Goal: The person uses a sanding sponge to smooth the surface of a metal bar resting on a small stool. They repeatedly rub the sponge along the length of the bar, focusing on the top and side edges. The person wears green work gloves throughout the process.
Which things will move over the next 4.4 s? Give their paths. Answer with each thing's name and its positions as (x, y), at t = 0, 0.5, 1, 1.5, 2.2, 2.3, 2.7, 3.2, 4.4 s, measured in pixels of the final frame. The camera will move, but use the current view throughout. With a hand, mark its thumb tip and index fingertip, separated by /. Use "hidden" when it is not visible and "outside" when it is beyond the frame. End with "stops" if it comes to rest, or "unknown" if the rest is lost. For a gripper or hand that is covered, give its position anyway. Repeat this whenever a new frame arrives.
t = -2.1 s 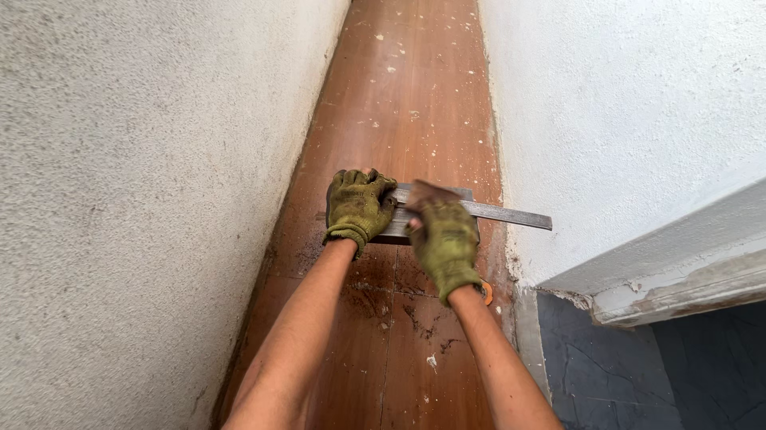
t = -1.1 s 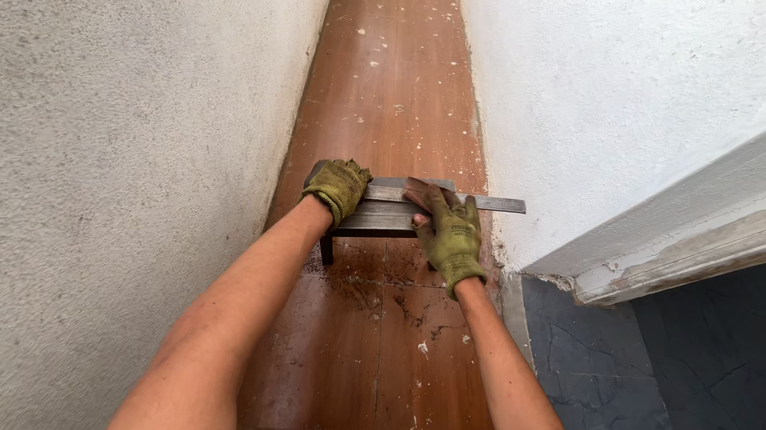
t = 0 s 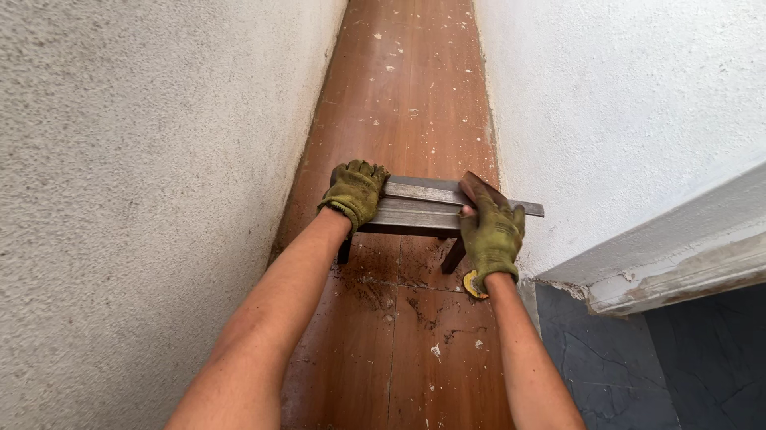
flat metal bar: (438, 195) (437, 198) (430, 191) (421, 198) stops
reddish-brown sanding sponge: (479, 190) (471, 193) (494, 196) (501, 186) (458, 195) (469, 193) (477, 192) (471, 197) (474, 201)
left hand: (373, 191)/(378, 175) (373, 189)/(375, 182) (385, 195)/(375, 183) (389, 187)/(398, 176) (424, 217)/(409, 177) (418, 220)/(407, 178) (395, 241)/(409, 179) (387, 229)/(416, 177) (375, 233)/(392, 177)
right hand: (460, 207)/(466, 182) (458, 209)/(452, 190) (505, 200)/(487, 189) (510, 197)/(508, 182) (451, 217)/(456, 195) (460, 212)/(465, 192) (478, 209)/(471, 198) (442, 209)/(455, 197) (456, 209)/(465, 197)

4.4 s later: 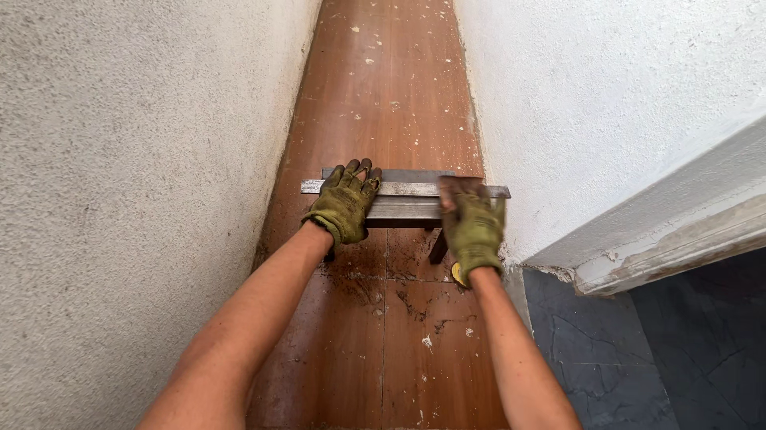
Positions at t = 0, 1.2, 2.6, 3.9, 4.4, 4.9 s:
reddish-brown sanding sponge: (460, 190) (462, 182) (470, 180) (430, 192) (400, 194) (434, 191)
right hand: (442, 199)/(450, 187) (471, 187)/(470, 172) (467, 190)/(461, 169) (421, 202)/(420, 188) (404, 199)/(399, 187) (424, 196)/(423, 189)

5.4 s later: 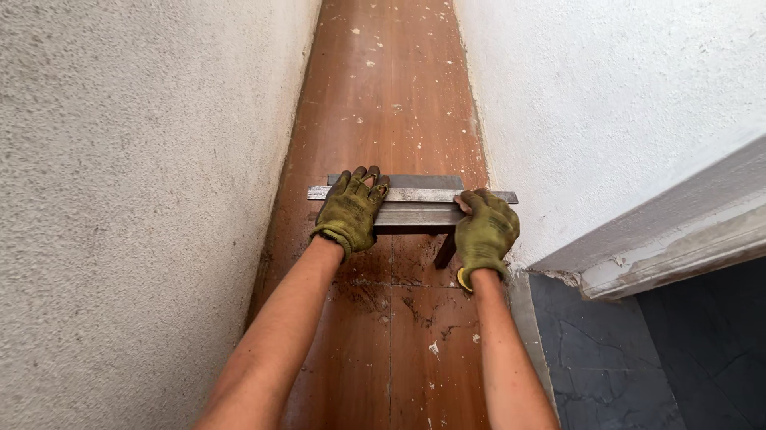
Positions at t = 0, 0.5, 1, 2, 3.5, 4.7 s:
reddish-brown sanding sponge: (468, 202) (443, 206) (418, 202) (479, 200) (482, 201) (474, 183)
left hand: (369, 227)/(386, 174) (370, 230)/(386, 176) (370, 235)/(385, 174) (391, 244)/(381, 171) (379, 232)/(383, 170) (380, 232)/(381, 172)
right hand: (463, 198)/(457, 195) (432, 209)/(431, 202) (406, 211)/(426, 176) (475, 206)/(481, 187) (490, 209)/(481, 188) (484, 194)/(469, 175)

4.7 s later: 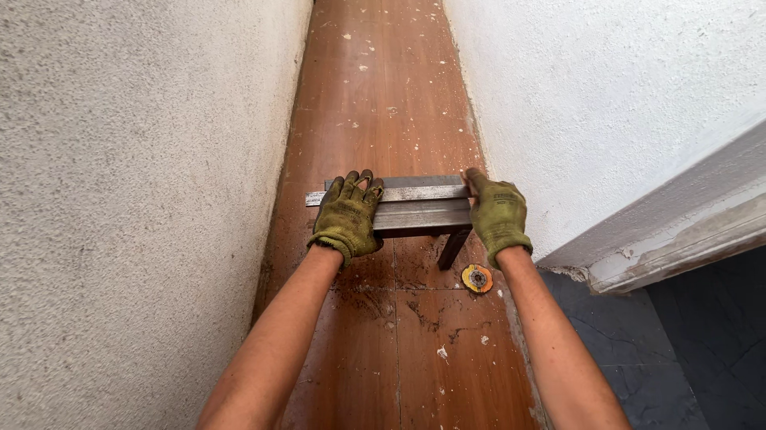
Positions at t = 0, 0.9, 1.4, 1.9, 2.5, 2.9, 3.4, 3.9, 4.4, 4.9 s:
reddish-brown sanding sponge: (473, 185) (493, 186) (486, 188) (477, 192) (453, 199) (470, 197) (443, 201) (450, 198) (421, 205) (435, 204)
left hand: (379, 239)/(378, 179) (381, 243)/(378, 181) (379, 243)/(378, 180) (379, 240)/(376, 177) (380, 241)/(379, 179) (380, 242)/(378, 179) (379, 243)/(378, 180) (382, 243)/(380, 178) (402, 233)/(380, 179) (379, 243)/(382, 180)
right hand: (483, 197)/(467, 177) (501, 181)/(501, 180) (479, 192)/(472, 177) (474, 196)/(469, 184) (456, 194)/(450, 187) (467, 204)/(455, 191) (450, 202)/(445, 195) (455, 209)/(439, 188) (431, 214)/(421, 191) (439, 206)/(441, 185)

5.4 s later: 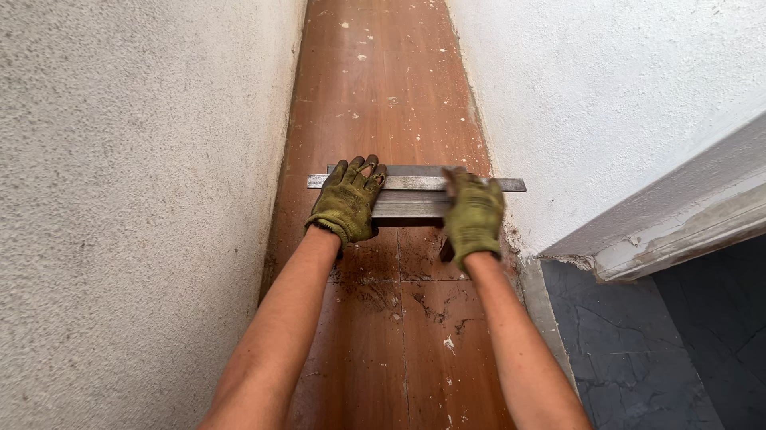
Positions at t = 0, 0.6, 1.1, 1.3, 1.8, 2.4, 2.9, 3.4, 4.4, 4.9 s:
reddish-brown sanding sponge: (455, 183) (443, 188) (408, 188) (481, 188) (424, 245) (476, 215) (442, 294) (500, 284) (524, 304) (524, 304)
yellow and orange abrasive disc: (481, 271) (481, 271) (481, 271) (481, 271) (481, 271) (481, 271) (481, 271) (481, 271) (485, 274) (516, 219)
left hand: (372, 225)/(383, 165) (373, 231)/(381, 169) (375, 229)/(383, 165) (380, 235)/(383, 167) (398, 230)/(386, 169) (402, 207)/(383, 167) (402, 206)/(383, 167) (399, 207)/(380, 170) (399, 208)/(381, 169) (402, 225)/(380, 169)
right hand: (460, 175)/(460, 170) (432, 195)/(432, 182) (413, 201)/(395, 169) (469, 192)/(468, 184) (427, 254)/(417, 226) (472, 215)/(488, 199) (438, 301)/(445, 288) (492, 282)/(498, 274) (477, 264)/(484, 262) (523, 214)/(517, 205)

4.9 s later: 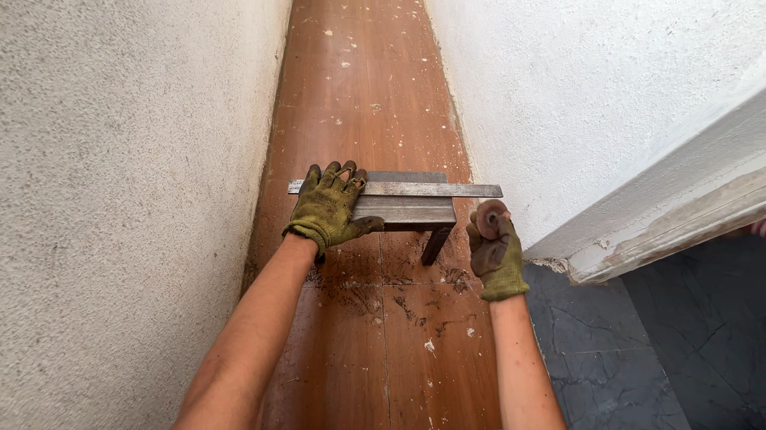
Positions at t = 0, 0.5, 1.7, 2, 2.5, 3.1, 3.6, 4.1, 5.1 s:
yellow and orange abrasive disc: (491, 219) (430, 195) (428, 190) (389, 196) (433, 200) (434, 186) (426, 179) (415, 178) (407, 180)
left hand: (382, 227)/(359, 172) (370, 241)/(359, 169) (370, 238)/(357, 167) (372, 238)/(357, 168) (371, 201)/(365, 176) (354, 190)/(356, 179) stops
right hand: (499, 214)/(494, 206) (430, 206)/(419, 185) (414, 195)/(417, 178) (386, 207)/(387, 202) (413, 202)/(425, 183) (436, 159)/(437, 172) (429, 155)/(427, 170) (403, 152)/(404, 164) (398, 151)/(401, 163)

